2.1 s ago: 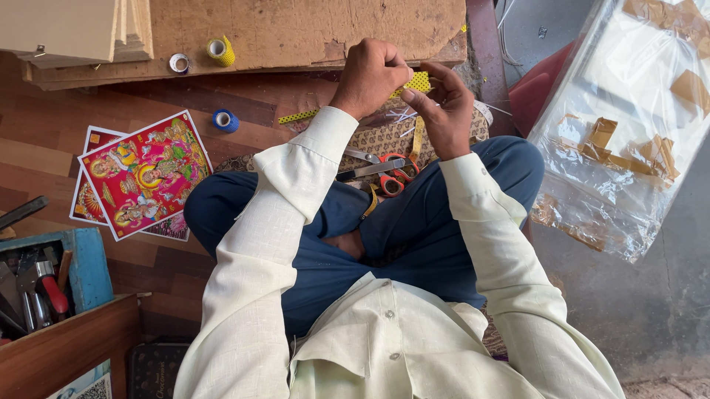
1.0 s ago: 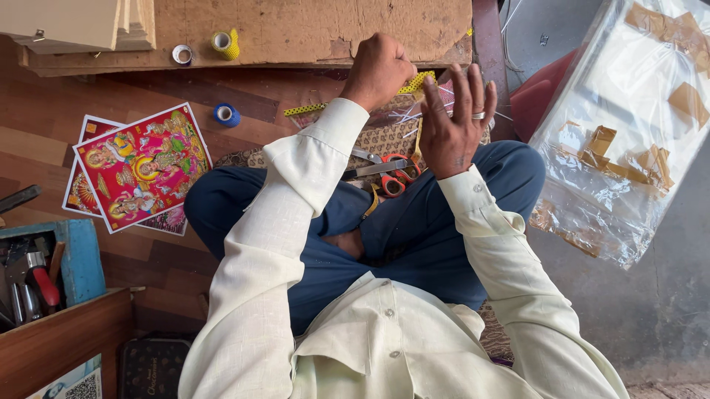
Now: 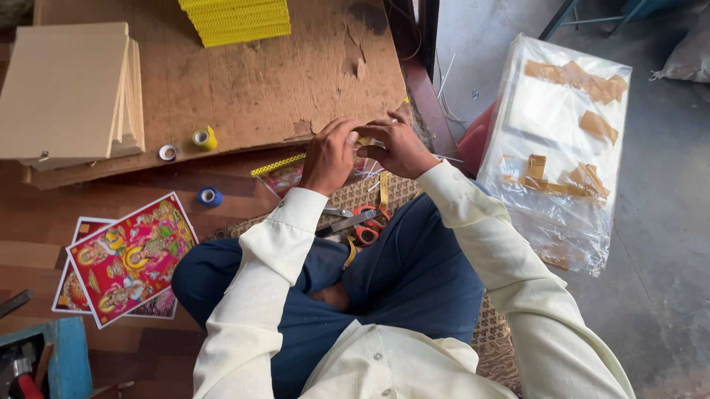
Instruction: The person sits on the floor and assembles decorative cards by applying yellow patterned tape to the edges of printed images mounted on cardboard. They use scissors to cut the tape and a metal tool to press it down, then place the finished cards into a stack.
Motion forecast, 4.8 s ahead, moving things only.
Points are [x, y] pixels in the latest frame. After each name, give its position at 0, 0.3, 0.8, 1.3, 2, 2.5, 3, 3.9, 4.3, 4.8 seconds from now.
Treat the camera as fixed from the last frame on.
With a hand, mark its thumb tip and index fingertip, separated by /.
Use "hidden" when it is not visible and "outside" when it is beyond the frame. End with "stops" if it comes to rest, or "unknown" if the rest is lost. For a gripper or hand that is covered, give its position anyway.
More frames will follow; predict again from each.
cardboard-backed deity picture with yellow tape edges: [305, 173] [301, 175] [301, 169] [300, 168] [322, 155] [309, 161] [318, 160] [322, 164] [315, 162] [327, 153]
left hand: [352, 133]/[354, 119] [353, 137]/[355, 126] [345, 138]/[349, 133] [342, 134]/[344, 134] [324, 151]/[316, 114] [292, 149]/[294, 138] [302, 148]/[303, 132] [317, 145]/[311, 128] stops
right hand: [364, 148]/[359, 135] [363, 142]/[361, 138] [360, 138]/[358, 133] [361, 132]/[355, 128] [356, 123]/[349, 121] [320, 146]/[316, 137] [324, 140]/[319, 135] [327, 144]/[322, 132] [315, 165]/[313, 157] [315, 191]/[319, 191]

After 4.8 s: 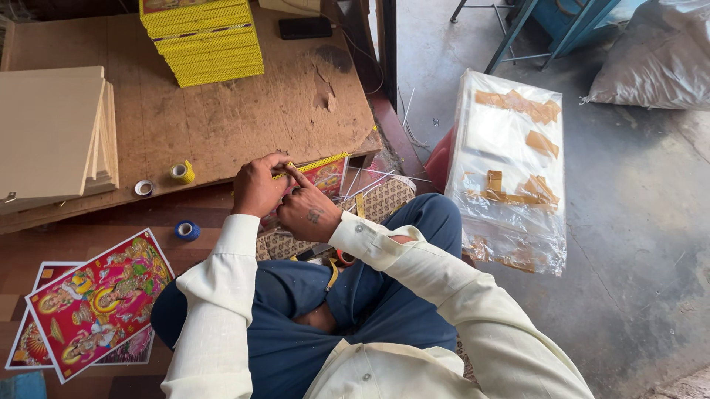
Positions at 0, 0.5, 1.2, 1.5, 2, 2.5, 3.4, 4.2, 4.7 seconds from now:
cardboard-backed deity picture with yellow tape edges: [305, 183] [307, 183] [307, 186] [305, 187] [303, 192] [306, 189] [302, 192] [317, 206] [320, 172]
left hand: [291, 177]/[287, 160] [289, 180]/[290, 160] [285, 177]/[294, 164] [289, 168]/[292, 156] [301, 162]/[297, 160] [297, 166]/[287, 169] [285, 183]/[293, 168] [312, 206]/[304, 204] [299, 247]/[306, 227]
right hand: [295, 220]/[299, 220] [287, 228]/[290, 215] [283, 236]/[289, 221] [289, 214]/[285, 202] [303, 192]/[304, 176] [305, 182]/[300, 170] [296, 181]/[299, 175] [387, 185]/[344, 205] [358, 186]/[345, 171]

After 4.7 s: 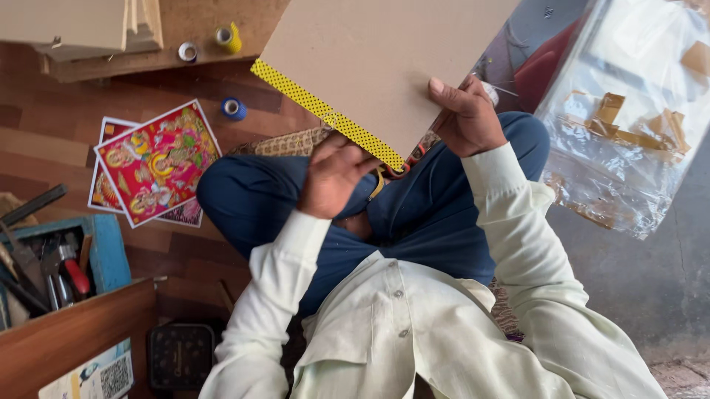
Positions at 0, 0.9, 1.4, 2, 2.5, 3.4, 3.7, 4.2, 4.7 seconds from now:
cardboard-backed deity picture with yellow tape edges: [388, 55] [271, 85] [277, 79] [285, 61] [290, 71] [290, 51] [296, 42] [322, 27] [334, 11]
orange-handled scissors: [384, 148] [380, 146] [374, 140] [382, 144] [384, 148] [386, 151] [387, 154] [403, 138] [408, 135]
flat metal blade tool with black handle: [372, 152] [372, 152] [341, 142] [331, 159] stops
left hand: [348, 147]/[359, 125] [302, 98]/[306, 86] [312, 99]/[318, 90] [316, 101]/[319, 89] [331, 112]/[329, 99] [346, 101]/[345, 89] [349, 102]/[351, 92] [369, 115]/[375, 110] [372, 120]/[376, 112]
right hand: [433, 84]/[420, 60] [400, 156]/[392, 145] [377, 155]/[377, 148] [401, 161]/[404, 144] [390, 140]/[381, 150] [377, 180]/[367, 146] [371, 184]/[372, 151] [388, 168]/[385, 132] [383, 162]/[387, 133]

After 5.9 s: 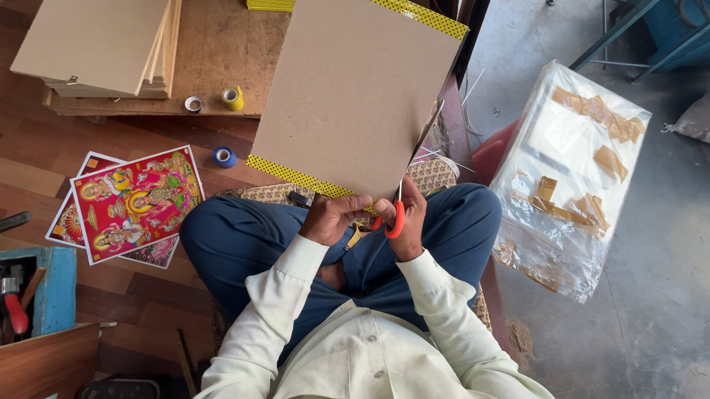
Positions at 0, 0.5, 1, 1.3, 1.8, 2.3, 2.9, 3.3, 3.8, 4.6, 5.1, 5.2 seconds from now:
cardboard-backed deity picture with yellow tape edges: [355, 98] [365, 100] [371, 108] [371, 112] [366, 126] [361, 137] [356, 146] [351, 151] [319, 104] [405, 101] [350, 84] [350, 93]
orange-handled scissors: [401, 188] [417, 177] [435, 165] [431, 172] [434, 169] [429, 171] [426, 171] [428, 170] [351, 206] stops
left hand: [361, 197]/[366, 191] [361, 206]/[366, 197] [361, 217]/[365, 203] [358, 221]/[362, 210] [350, 228]/[353, 227] [345, 233]/[348, 234] [342, 236]/[346, 234] [335, 232]/[339, 220] [305, 190]/[303, 166] [387, 208]/[383, 156] [316, 152]/[293, 110] [315, 153]/[290, 116]
right hand: [378, 202]/[383, 175] [389, 191]/[397, 161] [405, 177]/[413, 158] [402, 176]/[413, 157] [403, 172]/[411, 166] [403, 171]/[409, 166] [404, 172]/[407, 164] [402, 172]/[405, 180] [355, 218]/[359, 204] [372, 164]/[378, 138] [368, 126]/[365, 124] [366, 130]/[363, 132]

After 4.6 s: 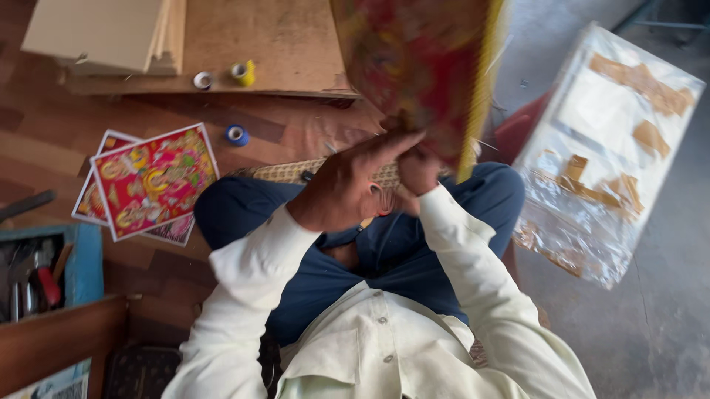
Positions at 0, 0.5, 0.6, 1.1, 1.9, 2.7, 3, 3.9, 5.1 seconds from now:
cardboard-backed deity picture with yellow tape edges: [422, 72] [363, 55] [363, 64] [364, 68] [349, 63] [349, 63] [349, 63] [349, 63] [359, 91]
yellow patterned tape roll: [242, 73] [242, 73] [242, 73] [242, 73] [242, 73] [243, 74] [244, 76] [366, 135] [288, 127]
left hand: [400, 191]/[395, 134] [329, 129]/[304, 84] [328, 130]/[301, 91] [327, 128]/[313, 120] [318, 149]/[305, 138] [259, 89]/[241, 69] [255, 86]/[244, 78] [371, 154]/[367, 142] [307, 134]/[298, 131]
right hand: [386, 141]/[392, 114] [383, 100]/[380, 98] [381, 105]/[377, 107] [431, 112]/[433, 111] [385, 176]/[380, 149] [403, 125]/[403, 118] [411, 123]/[414, 120] [381, 138]/[379, 135] [434, 112]/[433, 121]

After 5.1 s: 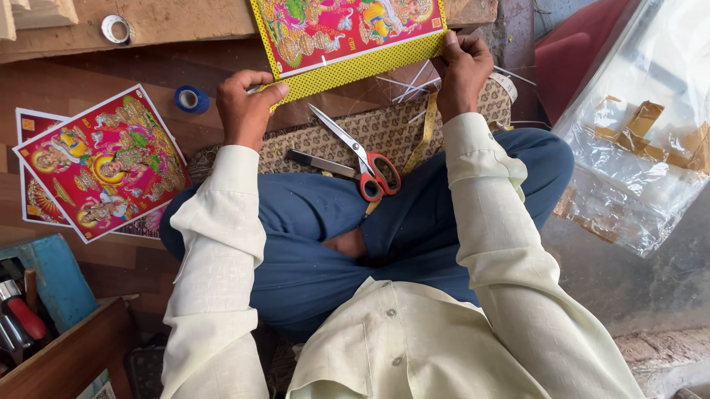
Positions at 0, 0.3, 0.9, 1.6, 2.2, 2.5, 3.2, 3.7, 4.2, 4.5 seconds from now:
cardboard-backed deity picture with yellow tape edges: [349, 31] [351, 31] [353, 37] [360, 38] [361, 38] [362, 42] [359, 30] [359, 27] [357, 15] [358, 15]
yellow patterned tape roll: [255, 90] [256, 87] [258, 88] [267, 82] [266, 81] [263, 80] hidden hidden hidden hidden
left hand: [283, 86]/[270, 81] [280, 83]/[274, 81] [285, 83]/[276, 79] [287, 75]/[277, 75] [286, 74]/[279, 75] [284, 76]/[277, 76] [282, 75]/[281, 72] [284, 71]/[286, 69] [283, 65]/[284, 65] [286, 63]/[287, 65]
right hand: [453, 32]/[451, 45] [452, 31]/[450, 44] [453, 28]/[454, 41] [457, 24]/[459, 40] [457, 25]/[460, 41] [454, 26]/[460, 38] [410, 41]/[418, 18] [345, 100]/[360, 44] [413, 66]/[434, 23] [421, 99]/[420, 90]

